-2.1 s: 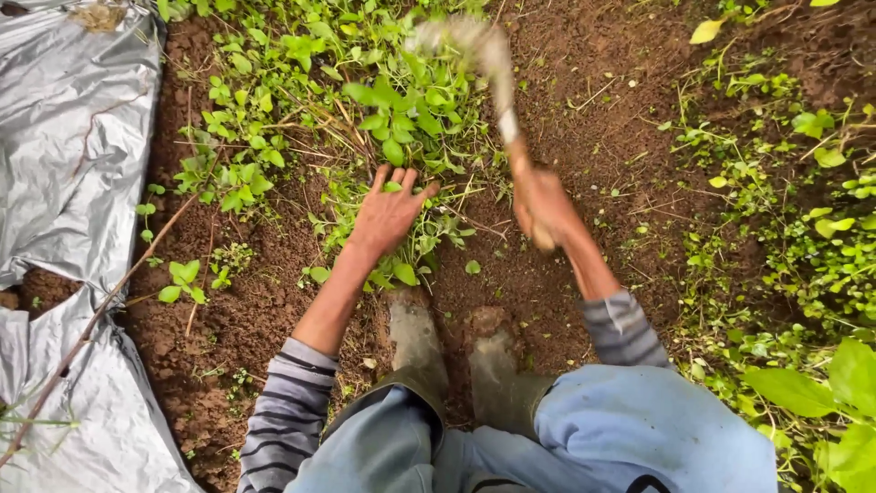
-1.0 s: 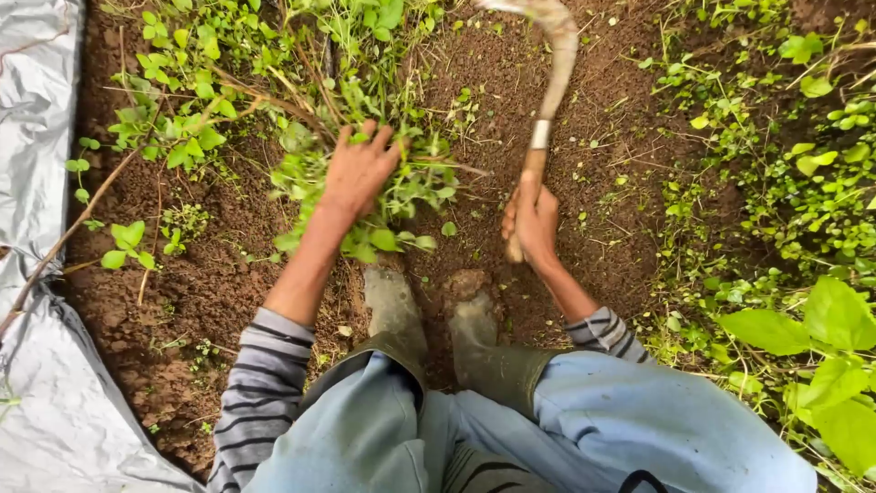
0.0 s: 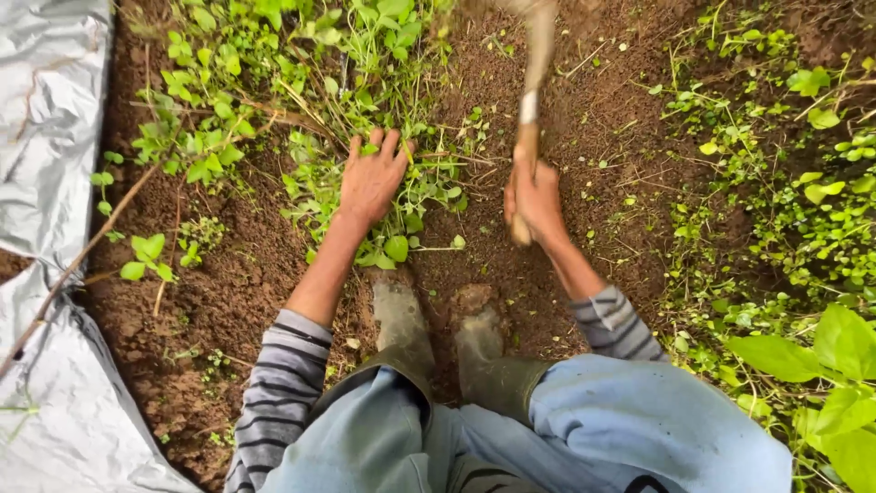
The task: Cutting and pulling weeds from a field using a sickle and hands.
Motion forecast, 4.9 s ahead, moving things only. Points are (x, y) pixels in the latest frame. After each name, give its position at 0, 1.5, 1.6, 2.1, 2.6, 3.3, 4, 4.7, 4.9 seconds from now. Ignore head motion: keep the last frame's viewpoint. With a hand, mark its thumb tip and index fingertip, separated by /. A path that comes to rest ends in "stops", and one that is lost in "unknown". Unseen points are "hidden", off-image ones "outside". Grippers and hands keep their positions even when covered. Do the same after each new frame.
sickle with wooden handle: (530, 104) (561, 61) (523, 81) (576, 42) (516, 74) (544, 46) (541, 90) (533, 78) (495, 101)
left hand: (374, 179)/(407, 150) (380, 180)/(406, 152) (379, 179)/(407, 151) (377, 171)/(411, 164) (386, 175)/(408, 169) stops
right hand: (523, 155)/(505, 182) (527, 114)/(511, 131) (513, 131)/(498, 157) (539, 92)/(519, 110) (505, 128)/(494, 148) (519, 98)/(506, 119) (521, 136)/(505, 158) (515, 124)/(498, 149) (491, 144)/(483, 178)

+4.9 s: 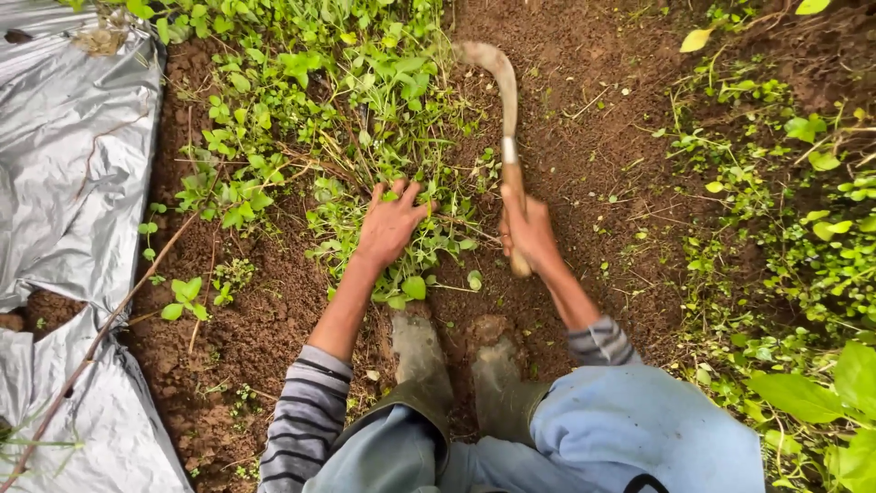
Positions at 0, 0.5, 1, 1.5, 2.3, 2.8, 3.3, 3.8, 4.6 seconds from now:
sickle with wooden handle: (509, 147) (528, 113) (496, 116) (515, 95) (519, 156) (532, 147) (489, 224) (543, 195) (557, 163)
bunch of leafy green weeds: (391, 226) (392, 229) (391, 227) (393, 228) (392, 230) (396, 224) (404, 212) (401, 235) (397, 245)
left hand: (408, 215)/(429, 212) (412, 216)/(431, 210) (412, 215)/(432, 209) (407, 216)/(434, 210) (407, 217)/(430, 213) (404, 219)/(431, 210) (412, 214)/(468, 146) (409, 227)/(437, 207) (395, 240)/(432, 231)
right hand: (507, 186)/(500, 217) (513, 156)/(499, 179) (496, 156)/(486, 186) (506, 139)/(491, 160) (515, 192)/(502, 217) (530, 185)/(516, 217) (502, 269)/(501, 284) (536, 236)/(525, 261) (545, 200)/(526, 225)

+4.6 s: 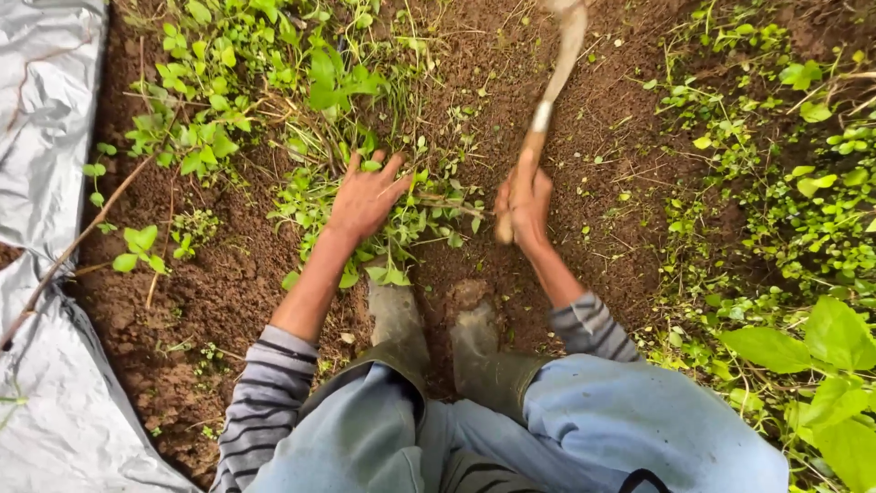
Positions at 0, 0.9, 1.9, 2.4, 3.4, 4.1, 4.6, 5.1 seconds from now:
sickle with wooden handle: (542, 114) (495, 147) (488, 152) (467, 188) (492, 113) (459, 110) (415, 146) (441, 121)
bunch of leafy green weeds: (372, 200) (373, 203) (370, 207) (370, 202) (352, 205) (340, 244) (334, 244) (332, 236)
left hand: (370, 194)/(410, 186) (364, 199)/(406, 184) (365, 201)/(405, 155) (367, 196)/(408, 141) (346, 212)/(380, 159) (327, 233)/(349, 176) (336, 238)/(340, 181) (327, 238)/(338, 184)
right hand: (528, 153)/(507, 180) (500, 184)/(490, 218) (493, 195)/(486, 220) (478, 226)/(483, 260) (487, 153)/(472, 186) (462, 142)/(445, 183) (432, 172)/(431, 219) (445, 151)/(437, 197)

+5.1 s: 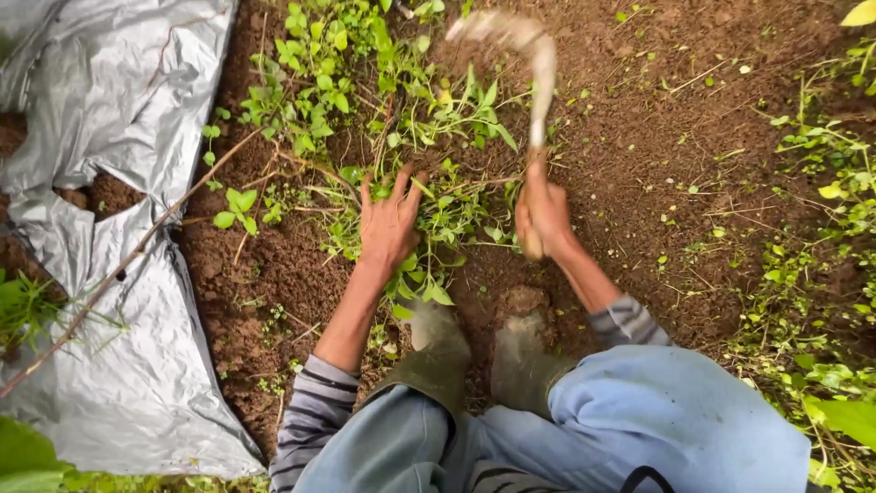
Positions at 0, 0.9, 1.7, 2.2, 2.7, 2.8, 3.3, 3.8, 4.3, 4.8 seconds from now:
sickle with wooden handle: (538, 130) (494, 160) (497, 187) (560, 177) (600, 177) (565, 194) (529, 190) (583, 101) (522, 147) (545, 44)
bunch of leafy green weeds: (408, 226) (405, 235) (414, 225) (435, 205) (455, 219) (455, 214) (423, 235) (433, 237) (435, 222) (443, 251)
left hand: (401, 227)/(424, 178) (393, 244)/(421, 206) (392, 247)/(423, 209) (431, 216)/(449, 122) (442, 227)/(488, 171) (442, 223)/(489, 166) (397, 239)/(415, 174) (416, 292)/(459, 221) (463, 233)/(414, 143) (477, 274)/(440, 202)
right hand: (536, 160)/(518, 204) (505, 183)/(515, 236) (513, 214)/(529, 251) (561, 221)/(559, 248) (588, 213)/(575, 245) (569, 225)/(564, 267) (556, 252)/(561, 255) (596, 157)/(574, 185) (540, 192)/(544, 220) (559, 97)/(541, 145)

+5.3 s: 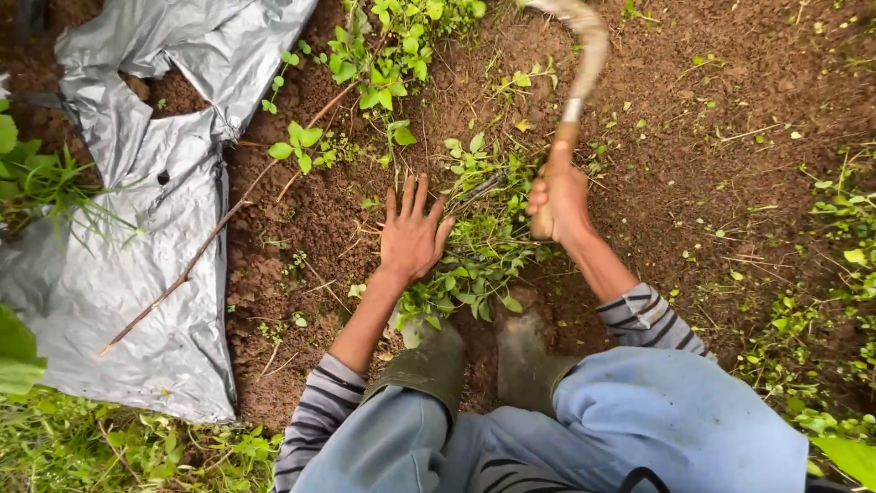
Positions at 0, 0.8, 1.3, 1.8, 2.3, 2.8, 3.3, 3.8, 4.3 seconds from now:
sickle with wooden handle: (574, 107) (557, 108) (520, 148) (557, 90) (546, 89) (521, 95) (557, 57) (555, 68) (559, 22)
left hand: (452, 219)/(443, 201) (456, 224)/(445, 204) (457, 222)/(447, 201) (458, 220)/(448, 200) (458, 220)/(448, 200) (457, 221)/(448, 200) (456, 222)/(448, 184) (503, 243)/(512, 222) (490, 231)/(485, 179)
right hand: (562, 146)/(542, 172) (552, 149)/(532, 177) (525, 188)/(519, 223) (544, 128)/(524, 156) (547, 118)/(525, 162) (526, 131)/(518, 171) (563, 90)/(538, 126) (564, 104)/(555, 145) (559, 57)/(540, 99)

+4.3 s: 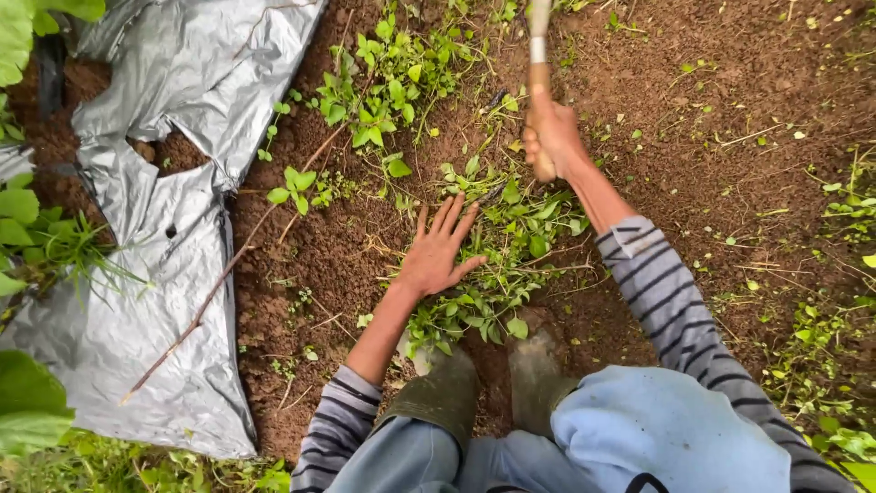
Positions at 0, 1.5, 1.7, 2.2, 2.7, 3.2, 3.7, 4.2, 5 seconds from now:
sickle with wooden handle: (538, 49) (530, 104) (560, 99) (527, 131) (544, 116) (502, 150) (528, 113) (510, 157) (525, 144)
right hand: (542, 83)/(528, 124) (544, 131)/(538, 185) (571, 126)/(551, 177) (539, 158)/(545, 208) (553, 147)/(546, 190) (521, 177)/(531, 218) (535, 146)/(529, 185) (527, 187)/(544, 223) (541, 178)/(548, 214)

